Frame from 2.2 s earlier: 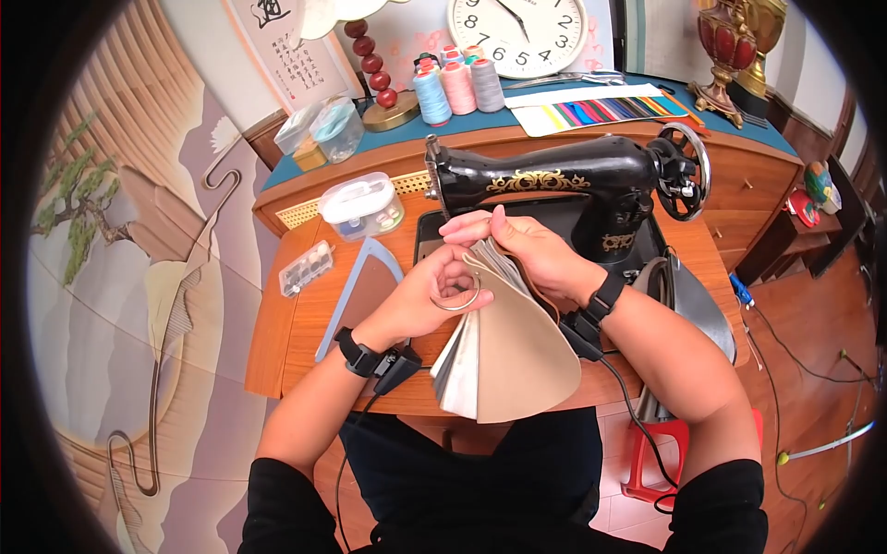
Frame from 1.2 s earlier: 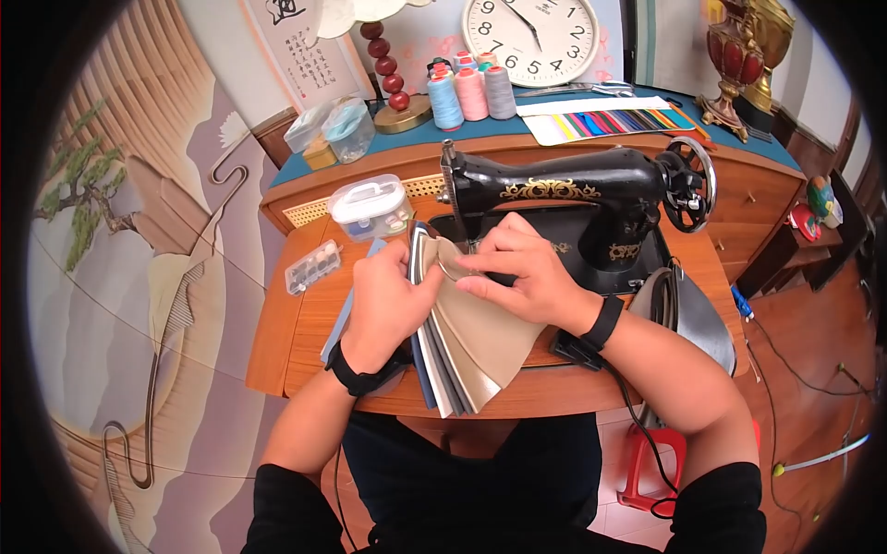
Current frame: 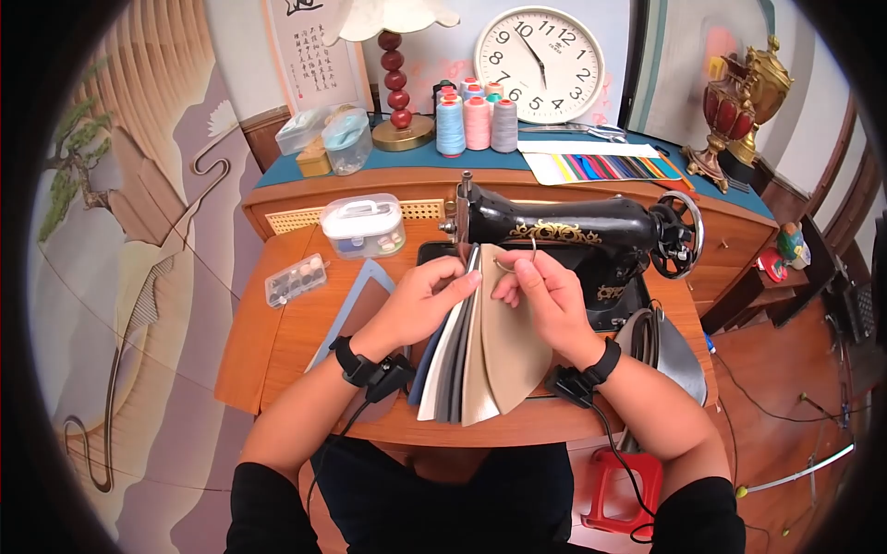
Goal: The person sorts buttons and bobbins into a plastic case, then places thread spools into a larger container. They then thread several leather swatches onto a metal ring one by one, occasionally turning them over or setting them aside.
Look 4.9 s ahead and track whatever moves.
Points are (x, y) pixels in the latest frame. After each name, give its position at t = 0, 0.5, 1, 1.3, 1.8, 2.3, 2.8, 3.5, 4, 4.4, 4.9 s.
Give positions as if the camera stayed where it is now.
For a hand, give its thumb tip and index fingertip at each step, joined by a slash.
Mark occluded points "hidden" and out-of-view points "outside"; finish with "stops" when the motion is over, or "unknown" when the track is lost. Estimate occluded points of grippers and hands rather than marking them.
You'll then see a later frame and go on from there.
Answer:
metal binder ring: (516, 253) (516, 267) (512, 273) (498, 280) (493, 279) (489, 272) (473, 274) (478, 268) (480, 275) (476, 283) (515, 289)
beige leather swatch: (513, 337) (502, 348) (499, 354) (493, 354) (490, 356) (497, 355) (492, 351) (511, 355) (517, 356) (518, 359) (572, 363)
brown leather swatch: hidden hidden (446, 272) (439, 267) (440, 272) (446, 275) (441, 267) (431, 322) (436, 315) (443, 301) (446, 357)
navy leather swatch: (423, 371) (416, 372) (417, 364) (414, 362) (410, 360) (415, 358) (409, 354) (424, 364) (424, 364) (426, 363) (495, 376)
white leather swatch: (435, 374) (430, 373) (431, 375) (427, 373) (422, 372) (427, 372) (420, 365) (438, 374) (438, 374) (440, 376) (500, 417)
dark gray leather swatch: (446, 377) (440, 373) (443, 375) (438, 373) (433, 374) (438, 374) (432, 370) (451, 380) (455, 383) (455, 385) (524, 410)
dark gray leather swatch: (459, 377) (452, 373) (453, 375) (446, 373) (441, 374) (447, 374) (440, 368) (464, 383) (469, 384) (471, 388) (546, 405)
shiny champagne leather swatch: (477, 377) (471, 378) (469, 384) (464, 382) (461, 383) (466, 384) (460, 379) (484, 386) (490, 387) (493, 393) (567, 401)
left hand: (477, 284)/(465, 293) (459, 297)/(459, 316) (451, 286)/(460, 303) (440, 278)/(450, 293) (442, 283)/(446, 271) (443, 284)/(446, 272) (436, 277)/(435, 269) (449, 296)/(454, 291) (452, 299)/(454, 303) (443, 292)/(430, 312) (439, 323)/(422, 315)
right hand: (516, 267)/(499, 261) (495, 278)/(478, 274) (493, 289)/(478, 274) (481, 301)/(469, 275) (478, 303)/(471, 279) (484, 287)/(482, 287) (474, 297)/(465, 295) (491, 273)/(482, 284) (494, 273)/(488, 287) (490, 279)/(483, 291) (547, 272)/(530, 292)

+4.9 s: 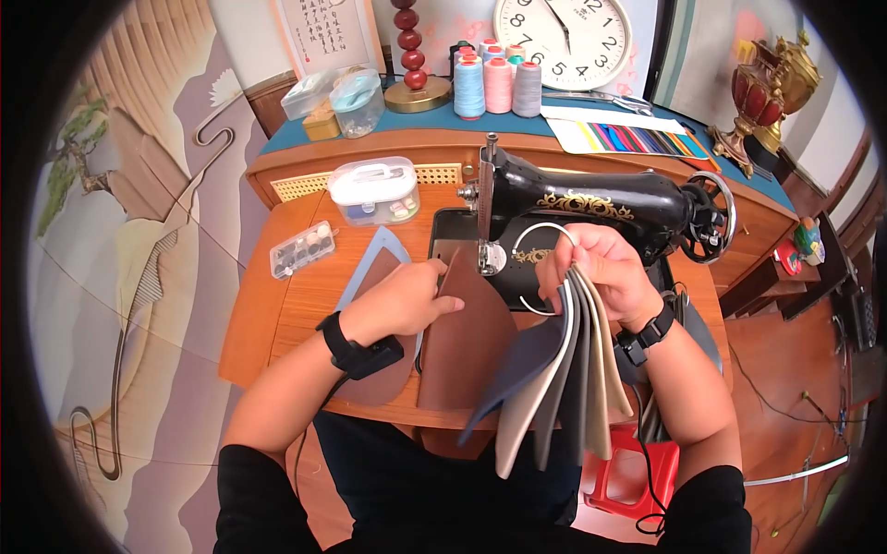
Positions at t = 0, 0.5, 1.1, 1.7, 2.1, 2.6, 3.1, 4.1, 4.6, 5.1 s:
metal binder ring: (546, 267) (544, 269) (543, 270) (552, 270) (564, 255) (526, 266) (505, 246) (499, 249) (497, 257) (498, 264)
beige leather swatch: (604, 353) (604, 360) (605, 360) (614, 363) (615, 342) (597, 358) (547, 338) (543, 336) (545, 339) (553, 337)
navy leather swatch: (520, 363) (520, 372) (517, 373) (528, 379) (528, 358) (533, 377) (511, 342) (480, 294) (483, 298) (487, 309)
white leather swatch: (524, 409) (539, 397) (535, 401) (540, 411) (538, 401) (549, 373) (497, 357) (492, 346) (490, 349) (500, 352)
dark gray leather swatch: (550, 402) (557, 394) (553, 396) (561, 401) (559, 392) (563, 379) (505, 357) (500, 346) (500, 349) (511, 353)
dark gray leather swatch: (574, 397) (573, 395) (572, 396) (581, 401) (580, 388) (577, 379) (514, 357) (508, 346) (508, 349) (520, 353)
shiny champagne leather swatch: (596, 395) (591, 398) (592, 399) (603, 401) (600, 382) (592, 386) (532, 377) (529, 366) (532, 370) (543, 371)
brown and light blue swatch stack: (374, 298) (377, 323) (368, 320) (363, 310) (357, 281) stops
left hand: (456, 297)/(437, 288) (383, 292)/(360, 276) (358, 276)/(333, 255) (362, 257)/(346, 234) (446, 222)/(448, 224) (463, 263)/(457, 275) (493, 297)/(493, 306) (473, 285)/(469, 290) (474, 286)/(467, 293) (478, 290)/(470, 294)
right hand: (582, 250)/(561, 271) (581, 248)/(559, 272) (579, 252)/(559, 276) (593, 253)/(571, 273) (602, 240)/(582, 262) (554, 258)/(558, 283) (521, 251)/(512, 267) (512, 259)/(504, 271) (512, 261)/(507, 278) (513, 258)/(510, 277)

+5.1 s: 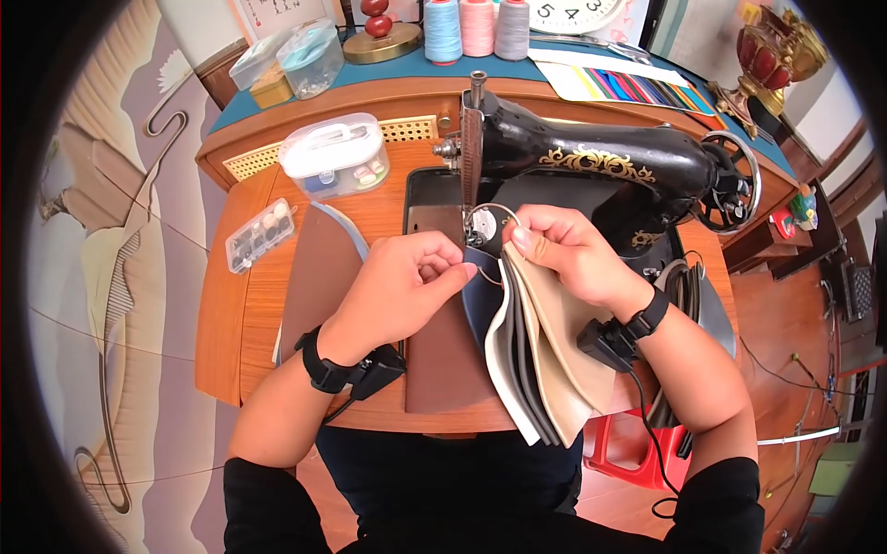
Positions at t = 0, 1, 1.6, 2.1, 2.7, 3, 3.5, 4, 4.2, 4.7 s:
metal binder ring: (492, 241) (509, 229) (494, 223) (492, 223) (493, 226) (489, 231) (488, 240) (487, 243) (484, 244) (511, 219)
navy leather swatch: (481, 298) (461, 318) (452, 352) stops
white leather swatch: (500, 353) (512, 354) (492, 350) (488, 350) (482, 346) (479, 344) (478, 342) (480, 342) (483, 334) (475, 322)
dark gray leather swatch: (514, 353) (526, 354) (501, 350) (498, 350) (496, 350) (494, 351) (498, 356) (501, 356) (510, 359) (515, 349)
dark gray leather swatch: (525, 353) (532, 353) (511, 348) (508, 348) (507, 348) (506, 349) (510, 352) (514, 353) (522, 356) (527, 346)
shiny champagne leather swatch: (554, 374) (557, 374) (540, 372) (538, 372) (536, 372) (536, 372) (542, 373) (545, 373) stops
left hand: (467, 273)/(457, 277) (430, 262)/(416, 243) (483, 291)/(478, 296) (473, 287)/(468, 292) (466, 276)/(456, 286) (464, 274)/(457, 281) (465, 270)/(449, 282) (466, 275)/(456, 281) (462, 271)/(452, 275) (429, 262)/(420, 259)
right hand: (512, 234)/(508, 257) (539, 226)/(522, 249) (516, 231)/(499, 243) (512, 230)/(503, 245) (514, 229)/(508, 245) (512, 232)/(505, 249) (508, 231)/(509, 257) (504, 234)/(504, 257) (503, 239)/(502, 260) (537, 212)/(530, 230)

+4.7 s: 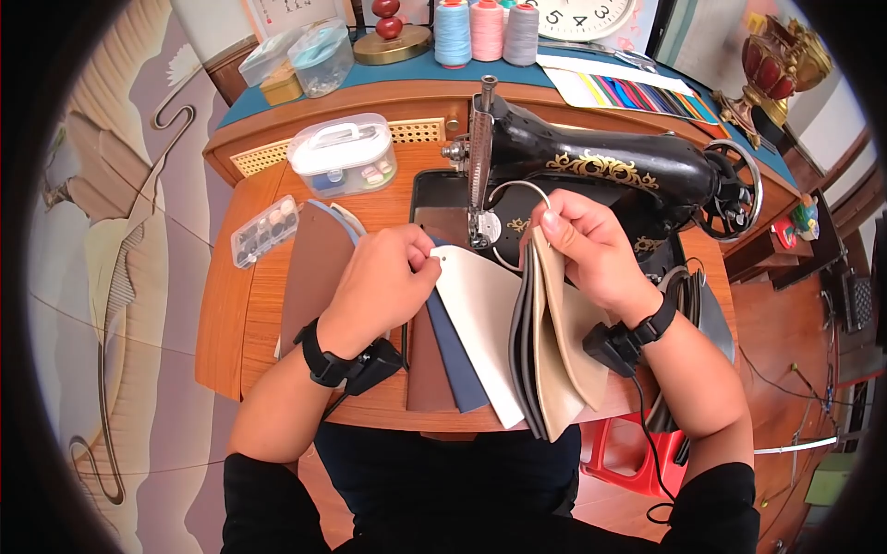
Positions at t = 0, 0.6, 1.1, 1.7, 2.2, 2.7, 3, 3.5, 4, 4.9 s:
metal binder ring: (517, 222) (505, 218) (501, 220) (500, 223) (495, 242) (518, 218) (509, 219) (498, 224) (502, 222) (495, 243)
beige leather swatch: (577, 330) (562, 328) (558, 328) (555, 325) (562, 328) (573, 324) (565, 325) (555, 330) stops
white leather swatch: (480, 321) (465, 359) stops
dark gray leather swatch: (520, 346) (500, 344) (491, 344) (485, 333) (484, 319) (477, 316) (474, 359) stops
dark gray leather swatch: (529, 346) (507, 344) (500, 345) (496, 345) (502, 351) (519, 342) (504, 341) (489, 342) (482, 320) (479, 314)
shiny champagne leather swatch: (553, 371) (536, 366) (532, 366) (526, 362) (535, 366) (544, 363) (533, 362) (526, 365) stops
left hand: (435, 262)/(426, 259) (487, 279)/(484, 282) (481, 278)/(478, 282) (470, 270)/(458, 281) (469, 266)/(452, 280) (434, 259)/(418, 264) (462, 258)/(451, 255) (487, 281)/(487, 287) (473, 263)/(463, 281) (456, 256)/(447, 265)
right hand: (543, 215)/(535, 233) (531, 219)/(523, 234) (524, 222)/(510, 238) (520, 223)/(513, 240) (520, 231)/(517, 252) (547, 211)/(537, 228) (537, 216)/(527, 232) (522, 226)/(507, 244) (523, 222)/(514, 239) (519, 232)/(516, 254)

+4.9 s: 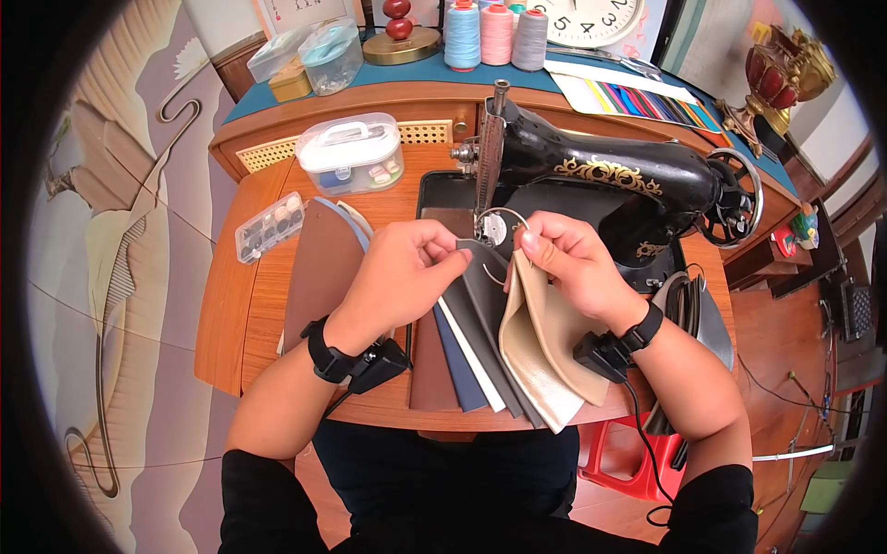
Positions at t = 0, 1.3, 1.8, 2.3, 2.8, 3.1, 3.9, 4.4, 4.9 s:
metal binder ring: (503, 244) (499, 223) (498, 228) (494, 236) (507, 214) (498, 224) (500, 240) (525, 244) (512, 223)
beige leather swatch: (563, 330) (544, 327) (542, 328) (548, 330) (548, 325) (538, 327) (529, 324) (522, 315) (516, 307)
dark gray leather swatch: (489, 312) (492, 355) stops
shiny champagne leather swatch: (531, 360) (499, 327) (496, 323) (496, 324) (503, 357) stops
left hand: (463, 257)/(454, 265) (469, 263)/(455, 273) (456, 260)/(444, 270) (462, 253)/(455, 260) (469, 260)/(454, 269) (491, 279)/(473, 297) (471, 266)/(453, 281) (445, 260)/(441, 249) (426, 254)/(438, 236)
right hand: (527, 233)/(523, 256) (517, 229)/(508, 241) (515, 233)/(509, 248) (518, 234)/(510, 257) (529, 225)/(514, 240) (512, 245)/(497, 254) (527, 228)/(522, 254) (535, 254)/(538, 251) (538, 241)/(526, 229)

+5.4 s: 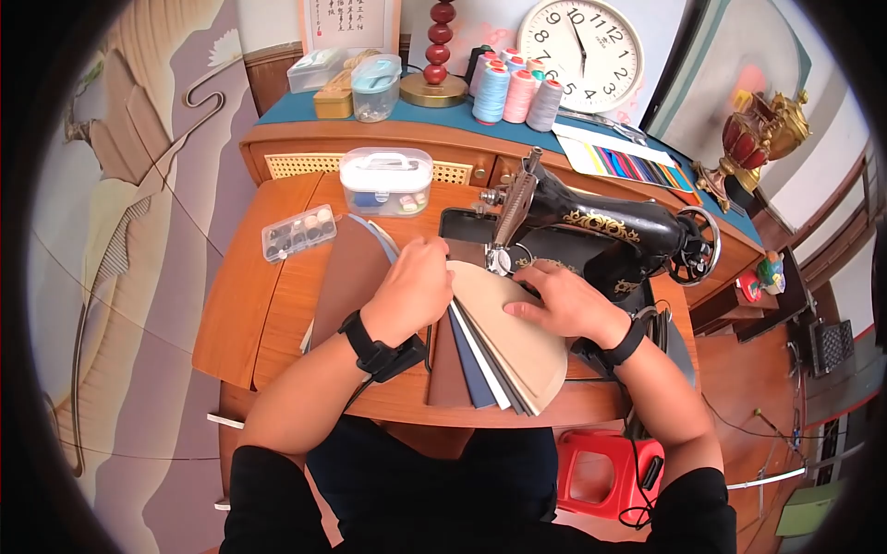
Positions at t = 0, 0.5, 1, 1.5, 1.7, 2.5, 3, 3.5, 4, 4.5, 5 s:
beige leather swatch: (513, 325) (510, 334) (507, 342) (507, 340) (508, 338) (494, 323) (463, 301) (448, 296) (483, 303) stops
brown leather swatch: (443, 366) (443, 366) (443, 366) (436, 379) (432, 377) (421, 361) hidden hidden hidden hidden hidden
shiny champagne leather swatch: (506, 367) (506, 367) (519, 414) (517, 413) (511, 410) (478, 399) (460, 370) (449, 363) (482, 366) hidden hidden
silver-gray swatch bunch on a ring: (669, 346) (669, 346) (669, 346) (669, 346) (669, 346) (669, 346) (669, 346) (669, 346) (655, 376) (617, 393) (592, 396)
left hand: (446, 272)/(443, 253) (451, 273)/(452, 251) (453, 276)/(451, 251) (469, 315)/(445, 324) (471, 325)/(456, 324) (466, 316)/(444, 294) (441, 287)/(417, 262) (422, 284)/(399, 253) (494, 312)/(492, 281) (595, 365)/(591, 343) (617, 323)/(611, 315)
right hand: (511, 310)/(519, 278) (508, 314)/(538, 304) (502, 326)/(535, 320) (522, 367)/(542, 326) (522, 372)/(540, 328) (522, 376)/(538, 336) (524, 381)/(534, 333) (639, 377)/(642, 345) (677, 358)/(680, 350) (637, 373)/(650, 362) (628, 359)/(645, 350)

